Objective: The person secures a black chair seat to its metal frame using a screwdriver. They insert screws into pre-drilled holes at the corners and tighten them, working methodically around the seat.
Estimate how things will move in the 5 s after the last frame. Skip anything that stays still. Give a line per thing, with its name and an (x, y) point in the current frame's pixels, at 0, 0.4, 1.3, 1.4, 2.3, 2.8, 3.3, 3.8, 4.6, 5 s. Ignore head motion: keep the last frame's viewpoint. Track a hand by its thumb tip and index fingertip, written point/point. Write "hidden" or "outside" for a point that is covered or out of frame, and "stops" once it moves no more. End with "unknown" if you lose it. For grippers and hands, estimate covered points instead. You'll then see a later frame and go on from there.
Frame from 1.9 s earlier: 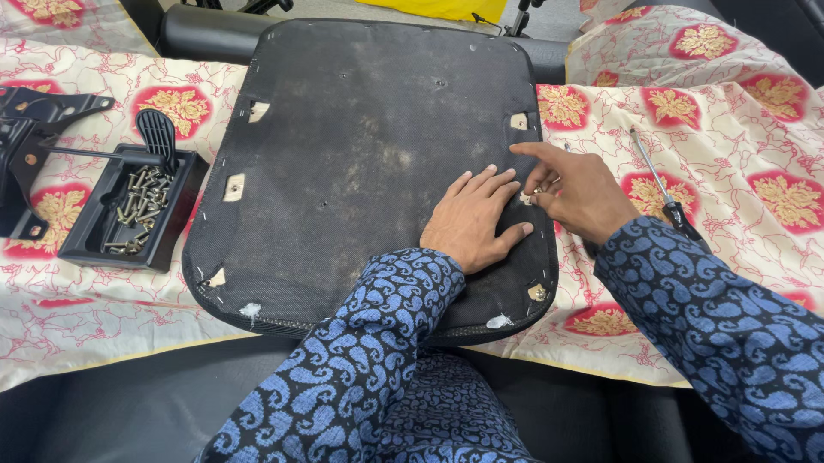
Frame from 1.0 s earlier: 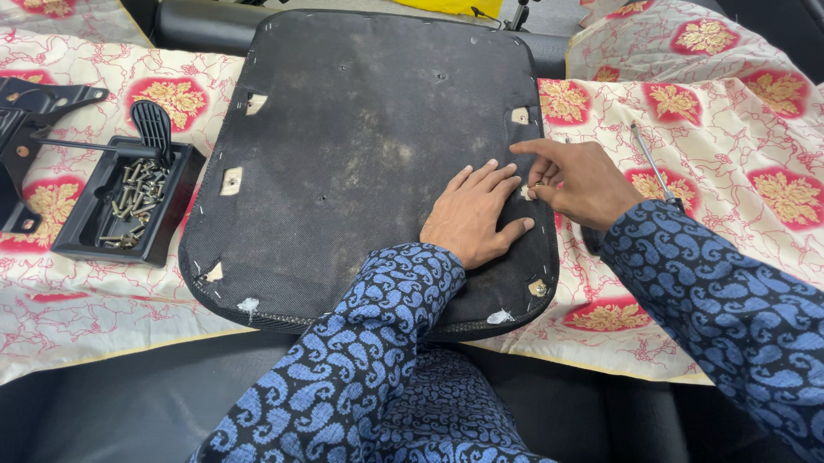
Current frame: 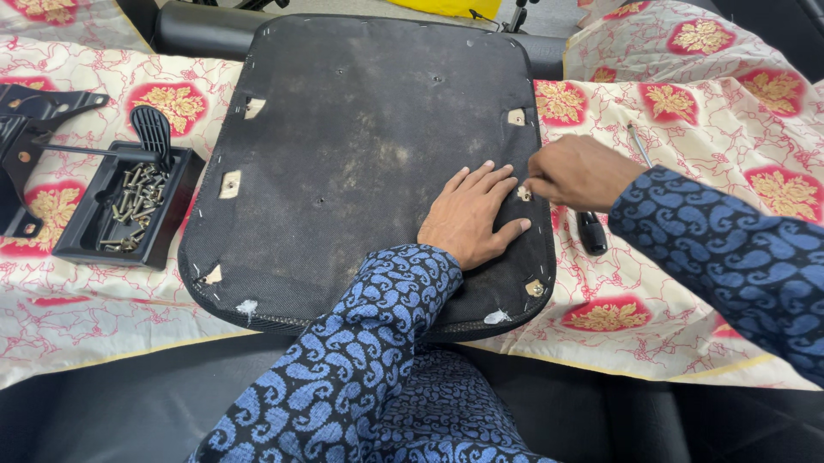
shorter black-handled screwdriver: (587, 220) (587, 220) (587, 220) (587, 220) (595, 209) (655, 195) (684, 277) (642, 288) (634, 276) (634, 275)
small metal screw: (527, 184) (506, 180) hidden hidden hidden hidden hidden hidden hidden hidden
left hand: (525, 227)/(513, 177) (500, 180)/(494, 168) (175, 182)/(171, 184) (133, 201)/(131, 204) (508, 269)/(504, 244) (544, 300)/(538, 259) (550, 299)/(546, 263) (550, 297)/(544, 284) stops
right hand: (531, 186)/(545, 182) (515, 183)/(519, 169) (476, 216)/(474, 211) (477, 218)/(477, 213) (590, 240)/(615, 220) (664, 191)/(676, 184) (724, 240)/(765, 215) (644, 247)/(718, 204) (676, 236)/(700, 189) (689, 230)/(694, 184)

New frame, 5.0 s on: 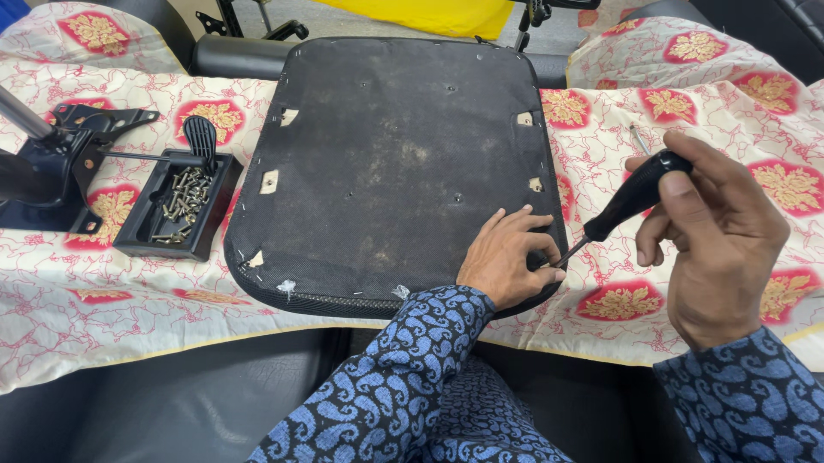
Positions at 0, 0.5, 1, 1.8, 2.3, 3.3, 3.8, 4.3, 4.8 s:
right hand: (669, 181)/(671, 144) (680, 175)/(667, 143) (683, 171)/(671, 144) (669, 169)/(665, 142) (685, 164)/(677, 139) (700, 153)/(683, 130) (703, 149)/(676, 138) (677, 157)/(672, 141) (686, 155)/(676, 135)

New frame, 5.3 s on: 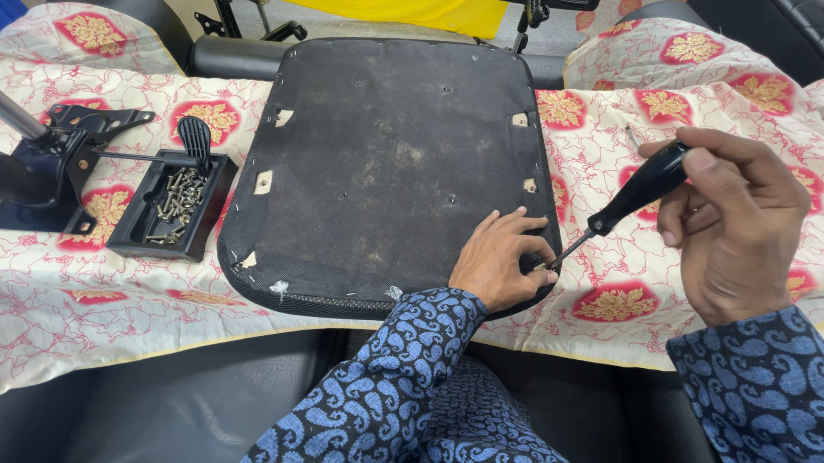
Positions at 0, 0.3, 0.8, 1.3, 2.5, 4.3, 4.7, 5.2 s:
right hand: (698, 159)/(685, 148) (687, 162)/(686, 133) (699, 159)/(682, 136) (703, 161)/(676, 140) (670, 154)/(670, 122) (682, 146)/(678, 131) (685, 151)/(681, 130) (682, 150)/(678, 138)

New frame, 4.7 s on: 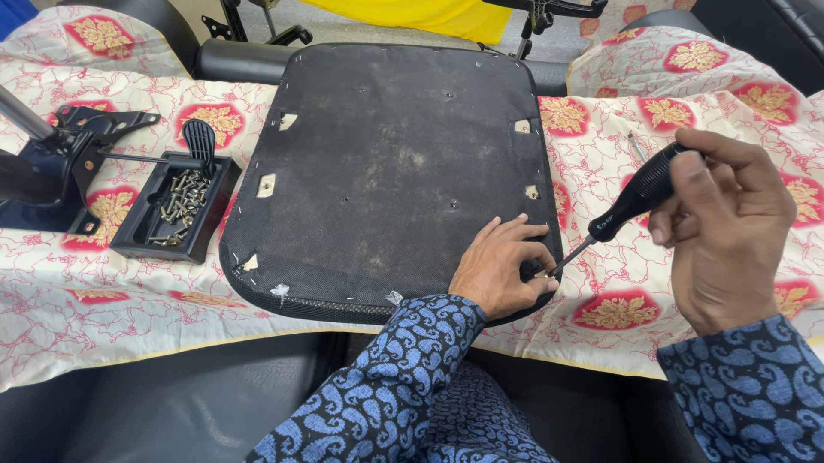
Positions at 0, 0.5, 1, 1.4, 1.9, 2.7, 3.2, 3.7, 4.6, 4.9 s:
right hand: (686, 159)/(682, 138) (684, 158)/(680, 146) (672, 158)/(672, 139) (686, 155)/(681, 139) (693, 161)/(694, 142) (699, 158)/(686, 145) (713, 164)/(685, 150) (697, 174)/(672, 145) (693, 162)/(686, 140) (702, 157)/(686, 146)

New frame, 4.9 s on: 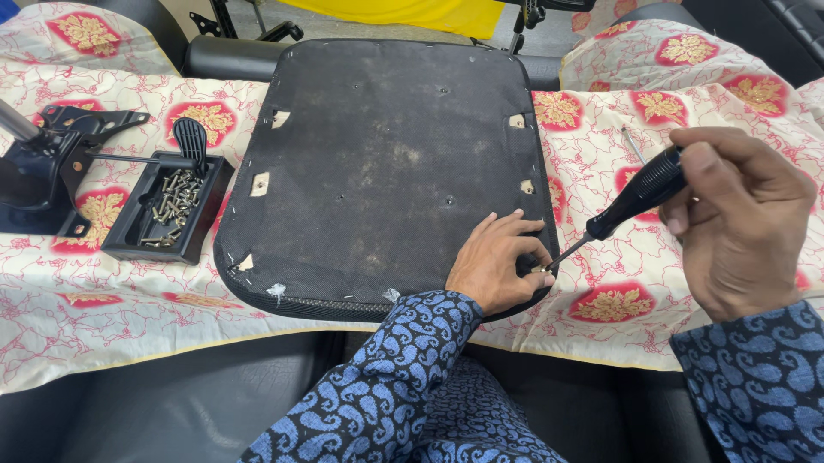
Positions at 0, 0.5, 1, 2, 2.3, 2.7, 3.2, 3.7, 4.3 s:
right hand: (693, 152)/(678, 141) (685, 157)/(682, 146) (695, 163)/(686, 155) (700, 160)/(684, 146) (688, 166)/(681, 135) (687, 158)/(679, 142) (682, 157)/(678, 132) (681, 161)/(677, 136) (706, 163)/(682, 139)

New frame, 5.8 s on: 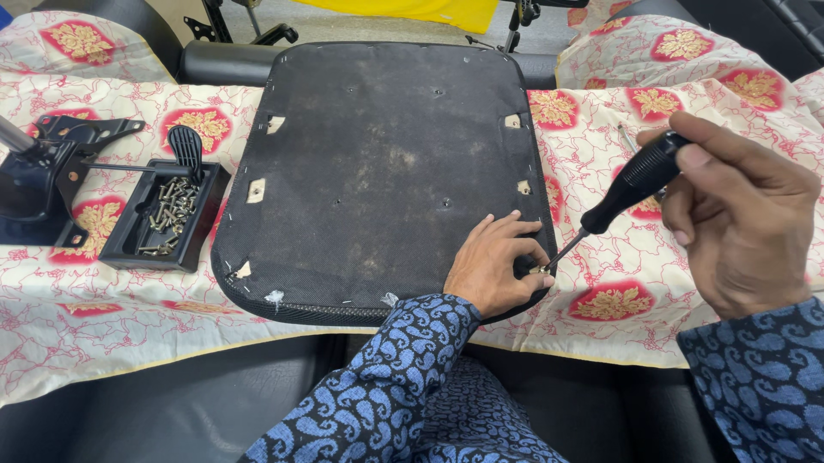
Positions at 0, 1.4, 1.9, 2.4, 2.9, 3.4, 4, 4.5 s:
right hand: (687, 157)/(679, 132) (675, 163)/(678, 132) (668, 163)/(681, 141) (664, 153)/(673, 124) (652, 155)/(663, 126) (645, 160)/(661, 121) (667, 156)/(662, 126) (666, 158)/(662, 130)

